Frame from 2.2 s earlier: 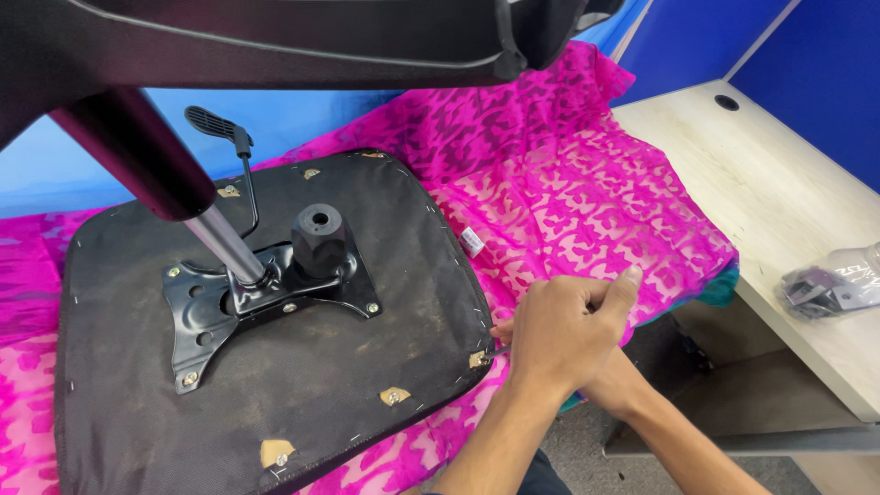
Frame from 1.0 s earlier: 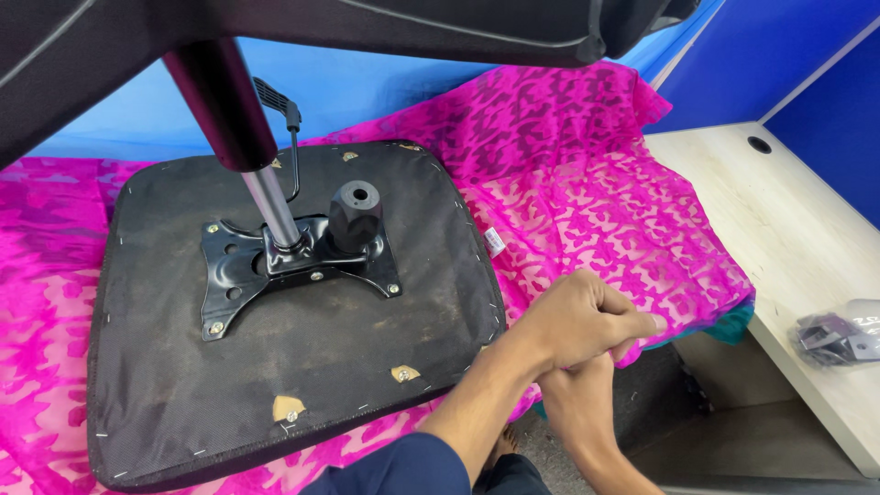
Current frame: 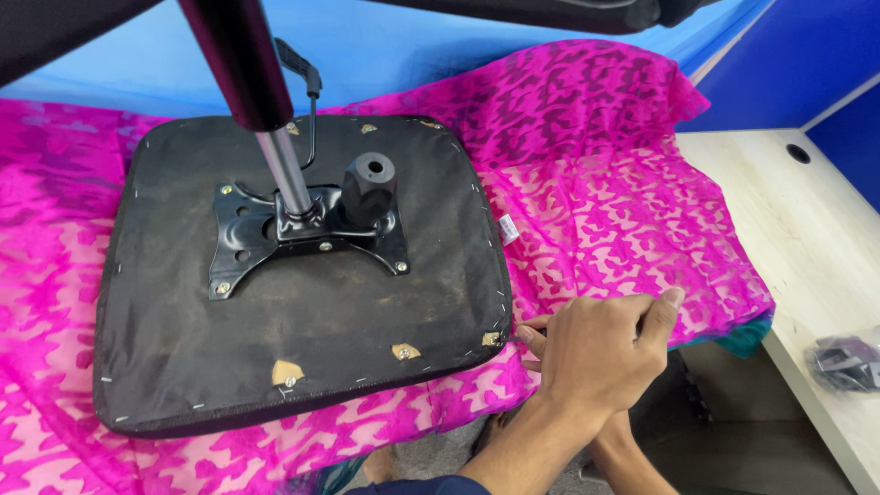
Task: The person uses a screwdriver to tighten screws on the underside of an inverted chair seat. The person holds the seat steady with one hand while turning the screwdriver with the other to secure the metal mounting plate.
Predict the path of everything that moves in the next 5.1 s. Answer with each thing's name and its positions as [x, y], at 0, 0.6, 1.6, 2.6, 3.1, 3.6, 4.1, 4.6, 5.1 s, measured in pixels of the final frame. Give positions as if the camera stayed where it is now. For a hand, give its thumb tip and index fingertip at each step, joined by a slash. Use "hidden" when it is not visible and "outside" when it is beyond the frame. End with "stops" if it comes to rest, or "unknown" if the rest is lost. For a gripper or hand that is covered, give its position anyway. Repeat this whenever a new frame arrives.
red and black screwdriver with a silver cap: [608, 304] [606, 299] hidden hidden [518, 298] [511, 311] [472, 332] [472, 334] [473, 342]
left hand: [679, 296]/[652, 339] [654, 258]/[632, 302] [648, 264]/[617, 311] [622, 279]/[569, 318] [538, 214]/[542, 245] [354, 302]/[358, 309] [381, 384]/[377, 369] [398, 380]/[391, 369] [397, 378]/[397, 371]
right hand: [529, 343]/[533, 325] [541, 332]/[535, 302] [535, 327]/[528, 312] [526, 338]/[522, 332] [499, 331]/[498, 307] [483, 338]/[494, 301] [444, 352]/[462, 321] [442, 355]/[459, 323] [443, 362]/[459, 333]

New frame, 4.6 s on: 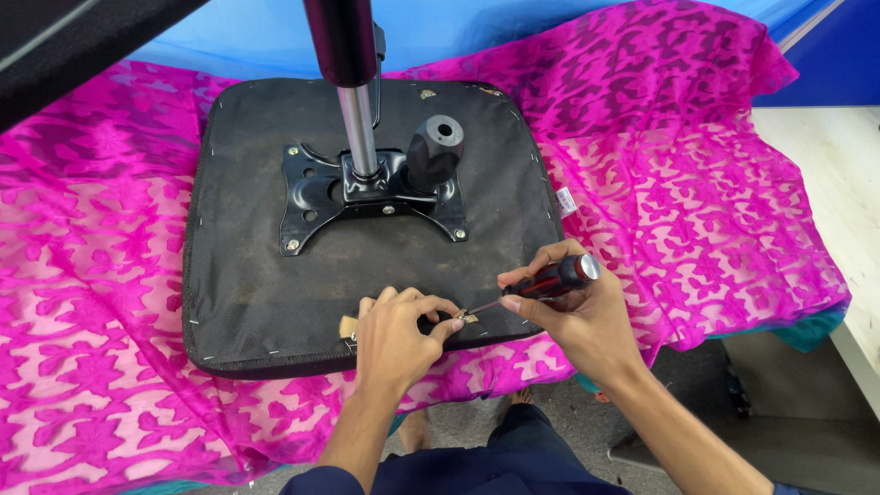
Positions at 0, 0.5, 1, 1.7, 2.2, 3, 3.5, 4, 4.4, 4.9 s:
red and black screwdriver with a silver cap: [545, 283] [544, 291] [527, 276] [490, 269] [507, 264] [511, 259] [498, 259] [495, 256] [504, 301] [494, 304]
right hand: [513, 300]/[532, 272] [513, 307]/[532, 281] [481, 295]/[513, 271] [481, 289]/[479, 236] [468, 264]/[486, 253] [478, 257]/[514, 243] [481, 256]/[483, 241] [466, 251]/[478, 248] [485, 313]/[481, 274] [495, 341]/[493, 322]

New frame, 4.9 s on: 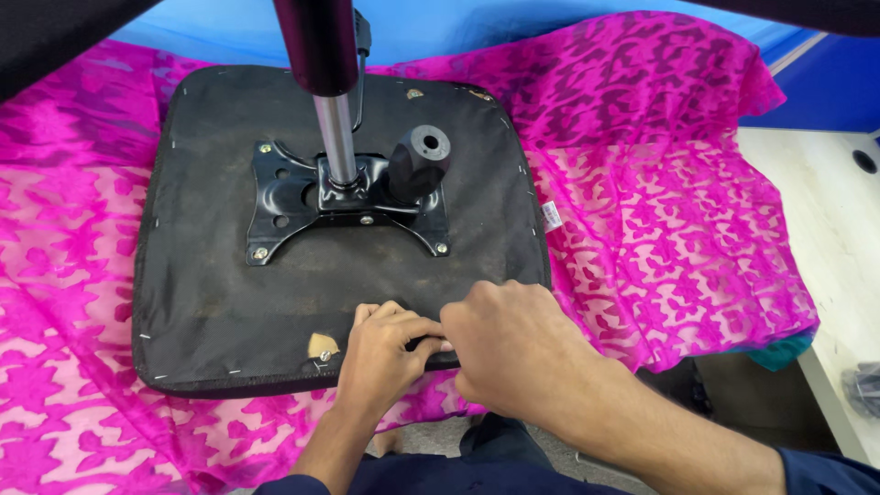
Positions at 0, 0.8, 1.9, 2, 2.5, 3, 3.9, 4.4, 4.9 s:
red and black screwdriver with a silver cap: [474, 322] [459, 326] [465, 292] [469, 286] [475, 274] [468, 287] [486, 283] [486, 282] [494, 281]
right hand: [474, 361]/[473, 340] [486, 330]/[475, 310] [442, 312]/[413, 245] [446, 314]/[432, 283] [433, 281]/[450, 239] [421, 311]/[450, 282] [440, 303]/[450, 279] [447, 303]/[484, 285] [451, 284]/[467, 267]

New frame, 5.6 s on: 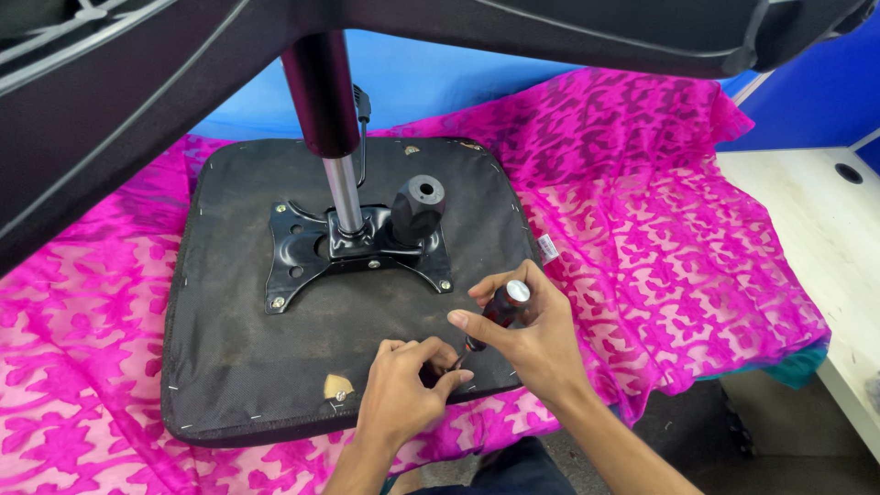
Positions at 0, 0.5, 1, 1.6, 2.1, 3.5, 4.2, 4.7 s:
red and black screwdriver with a silver cap: [498, 312] [494, 310] [474, 313] [501, 325] [471, 308] [493, 346] [475, 322] [491, 345]
left hand: [468, 379]/[451, 372] [461, 376]/[452, 366] [455, 379]/[456, 373] [464, 382]/[455, 371] [465, 380]/[451, 373] [457, 380]/[456, 363] [447, 385]/[448, 371] [449, 382]/[450, 363]
right hand: [461, 317]/[489, 303] [457, 319]/[470, 305] [444, 334]/[462, 298] [454, 326]/[474, 324] [453, 333]/[451, 312] [439, 356]/[477, 350] [448, 345]/[444, 328] [434, 364]/[475, 353]

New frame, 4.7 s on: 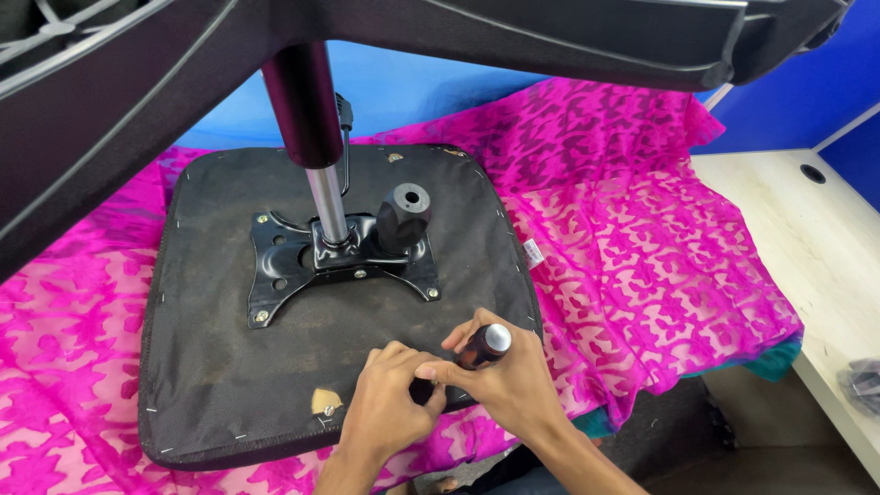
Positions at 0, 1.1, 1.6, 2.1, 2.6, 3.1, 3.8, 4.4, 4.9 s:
red and black screwdriver with a silver cap: [481, 349] [478, 321] [489, 327] [504, 334] [490, 358] [462, 326] [462, 341] [461, 330] [447, 347]
right hand: [424, 372]/[466, 358] [465, 345]/[456, 302] [463, 353]/[476, 321] [464, 348]/[495, 333] [441, 363]/[468, 362] [423, 334]/[442, 326] [416, 359]/[458, 344] [424, 366]/[436, 342] [425, 382]/[447, 345]

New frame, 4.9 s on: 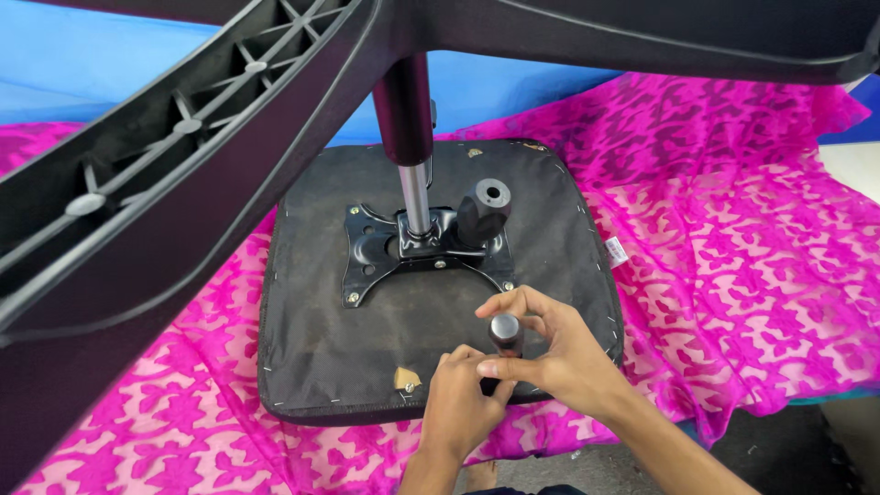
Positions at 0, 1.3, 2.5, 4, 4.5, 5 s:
red and black screwdriver with a silver cap: [506, 338] [553, 341] [537, 318] [553, 327] [538, 340] [558, 327]
right hand: [483, 370]/[506, 337] [506, 364]/[527, 350] [515, 349]/[507, 332] [527, 358]/[512, 331] [505, 375]/[510, 349] [506, 350]/[502, 328]

